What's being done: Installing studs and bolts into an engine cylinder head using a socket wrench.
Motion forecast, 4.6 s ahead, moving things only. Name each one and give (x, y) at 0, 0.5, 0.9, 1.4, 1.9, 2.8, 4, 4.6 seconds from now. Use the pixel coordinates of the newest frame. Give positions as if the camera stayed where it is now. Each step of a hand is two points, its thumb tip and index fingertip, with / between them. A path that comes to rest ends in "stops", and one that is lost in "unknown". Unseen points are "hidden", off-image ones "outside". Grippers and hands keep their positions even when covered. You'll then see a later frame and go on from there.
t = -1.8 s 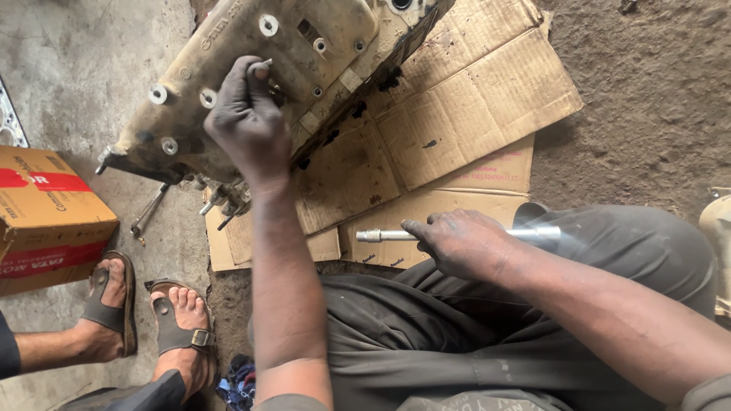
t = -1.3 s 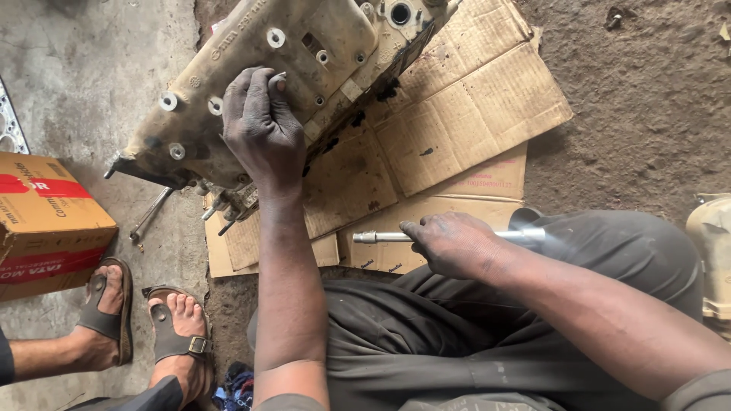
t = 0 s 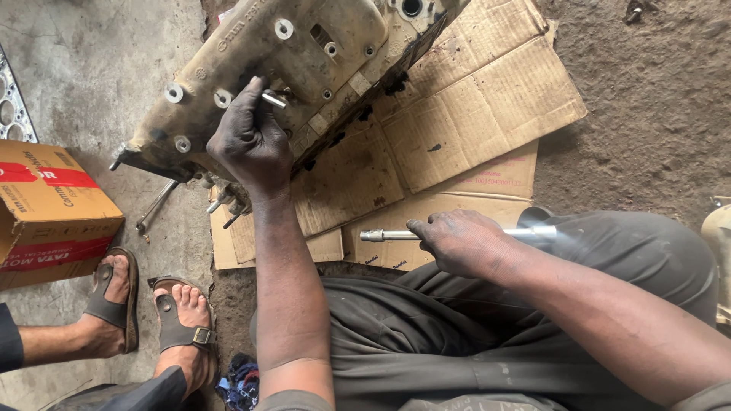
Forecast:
long silver socket wrench: (459, 234) (458, 233) (448, 215) (446, 208) (443, 211) (444, 214) (374, 144) (297, 225)
L-shaped metal hex key: (273, 99) (269, 81) (273, 85) (269, 94) (264, 94) (256, 96) (267, 88) (265, 78)
left hand: (257, 94)/(256, 77) (264, 83)/(261, 66) (264, 85)/(257, 70) (260, 89)/(258, 70) (266, 85)/(263, 67) (268, 84)/(263, 69) (272, 91)/(267, 75) (271, 98)/(256, 74)
right hand: (424, 248)/(415, 230) (425, 247)/(417, 230) (419, 219)/(422, 213) (413, 209)/(412, 195) (413, 215)/(410, 197) (414, 220)/(409, 201) (355, 152)/(339, 118) (273, 199)/(266, 169)

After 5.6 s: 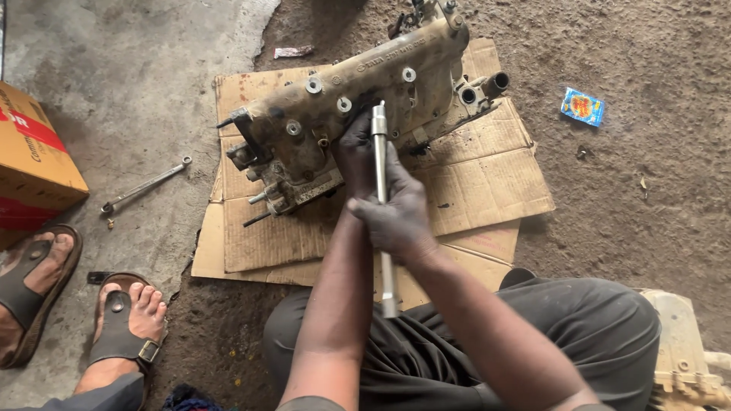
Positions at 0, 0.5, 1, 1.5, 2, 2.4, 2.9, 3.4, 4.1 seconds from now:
long silver socket wrench: (384, 209) (477, 93) (504, 147) (516, 194) (510, 196) (494, 207) (491, 211) (489, 210) (470, 138)
L-shaped metal hex key: (382, 106) (382, 103) (394, 97) (386, 106) (381, 102) stops
left hand: (376, 118)/(375, 103) (373, 115)/(367, 101) (378, 107)/(374, 94) (379, 107)/(380, 89) (378, 104)/(383, 88) (377, 109)/(385, 87) (386, 102)/(388, 89) stops
right hand: (360, 200)/(377, 140) (473, 82)/(470, 85) (485, 150)/(501, 148) (494, 200)/(507, 205) (487, 203)/(499, 207) (484, 195)/(470, 192) (479, 200)/(469, 194) (478, 199)/(467, 194) (457, 139)/(452, 100)

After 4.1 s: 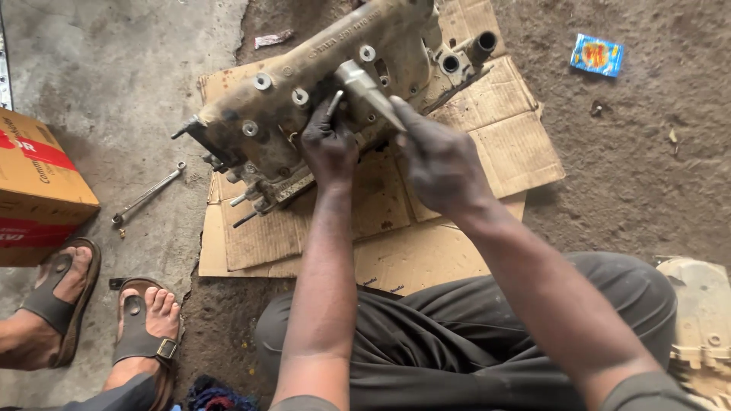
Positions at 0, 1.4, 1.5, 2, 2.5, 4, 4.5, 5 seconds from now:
long silver socket wrench: (417, 139) (444, 79) (433, 52) (484, 170) (457, 220) (446, 207) (381, 232) (359, 221)
L-shaped metal hex key: (335, 103) (342, 99) (341, 96) (352, 98) (339, 105) (340, 107) (352, 105) (351, 100)
left hand: (341, 108)/(337, 92) (333, 115)/(326, 98) (334, 113)/(326, 97) (337, 108)/(334, 93) (337, 110)/(337, 88) (347, 104)/(344, 92) (353, 126)/(351, 94) (358, 123)/(353, 103)
right hand: (403, 141)/(392, 100) (424, 95)/(419, 86) (417, 74)/(419, 64) (466, 170)/(477, 170) (451, 222)/(451, 218) (424, 209)/(433, 211) (369, 211)/(364, 171) (342, 190)/(348, 147)

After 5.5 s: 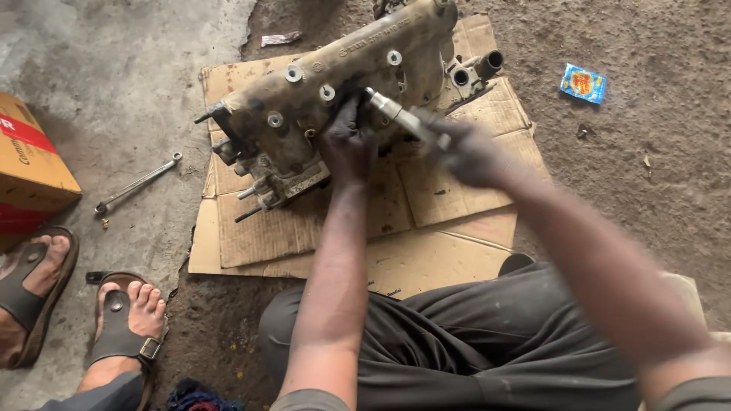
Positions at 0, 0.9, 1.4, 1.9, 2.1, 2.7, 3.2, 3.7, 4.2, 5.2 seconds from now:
long silver socket wrench: (448, 146) (485, 267) stops
left hand: (365, 100)/(357, 85) (360, 102)/(355, 87) (355, 97)/(353, 88) (357, 93)/(353, 82) (366, 93)/(360, 80) (372, 92)/(371, 86) (371, 90)/(364, 78) (367, 90)/(369, 81) stops
right hand: (427, 146)/(411, 113) (427, 150)/(427, 139) (363, 79)/(385, 90) (365, 68)/(375, 65) (384, 90)/(394, 92) (383, 78)/(386, 71) (363, 62)/(378, 73) (397, 92)/(391, 78) (369, 96)/(386, 90) (386, 82)/(396, 83)

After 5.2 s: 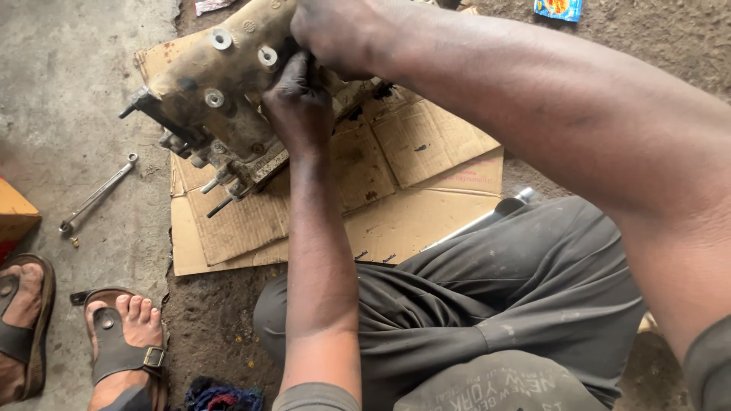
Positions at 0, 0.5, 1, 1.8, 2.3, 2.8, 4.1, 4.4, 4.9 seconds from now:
right hand: (326, 45)/(339, 44) (316, 39)/(322, 34) (334, 63)/(332, 44) (322, 42)/(332, 42) (331, 59)/(329, 42) (324, 63)/(337, 54) (324, 66)/(330, 53) (321, 65)/(329, 55) (329, 63)/(340, 51)

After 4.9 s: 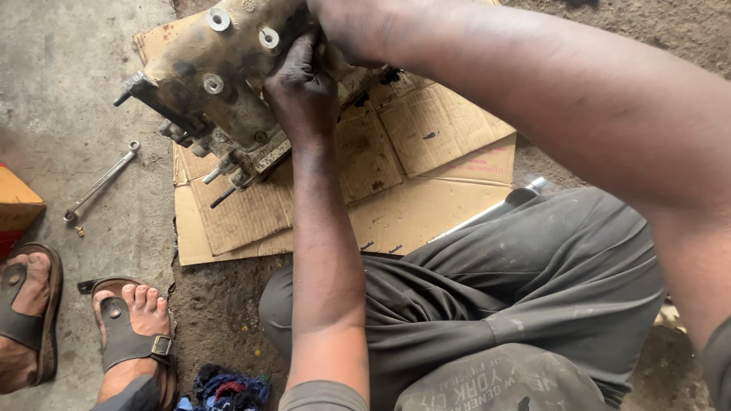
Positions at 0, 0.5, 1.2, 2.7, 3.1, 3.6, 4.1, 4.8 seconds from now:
L-shaped metal hex key: hidden hidden (322, 3) (312, 20) (312, 22) (312, 25) (312, 28) outside
left hand: (318, 39)/(316, 27) (319, 41)/(325, 37) (310, 41)/(303, 26) (305, 52)/(296, 37) (311, 59)/(307, 52) (308, 55)/(300, 44) (284, 65)/(249, 62) (188, 97)/(134, 99)
right hand: (334, 44)/(344, 31) (307, 22)/(320, 31) (311, 20)/(322, 35) outside/(315, 24) (306, 36)/(295, 40) (297, 48)/(289, 15) (324, 23)/(309, 17) outside/(303, 8)

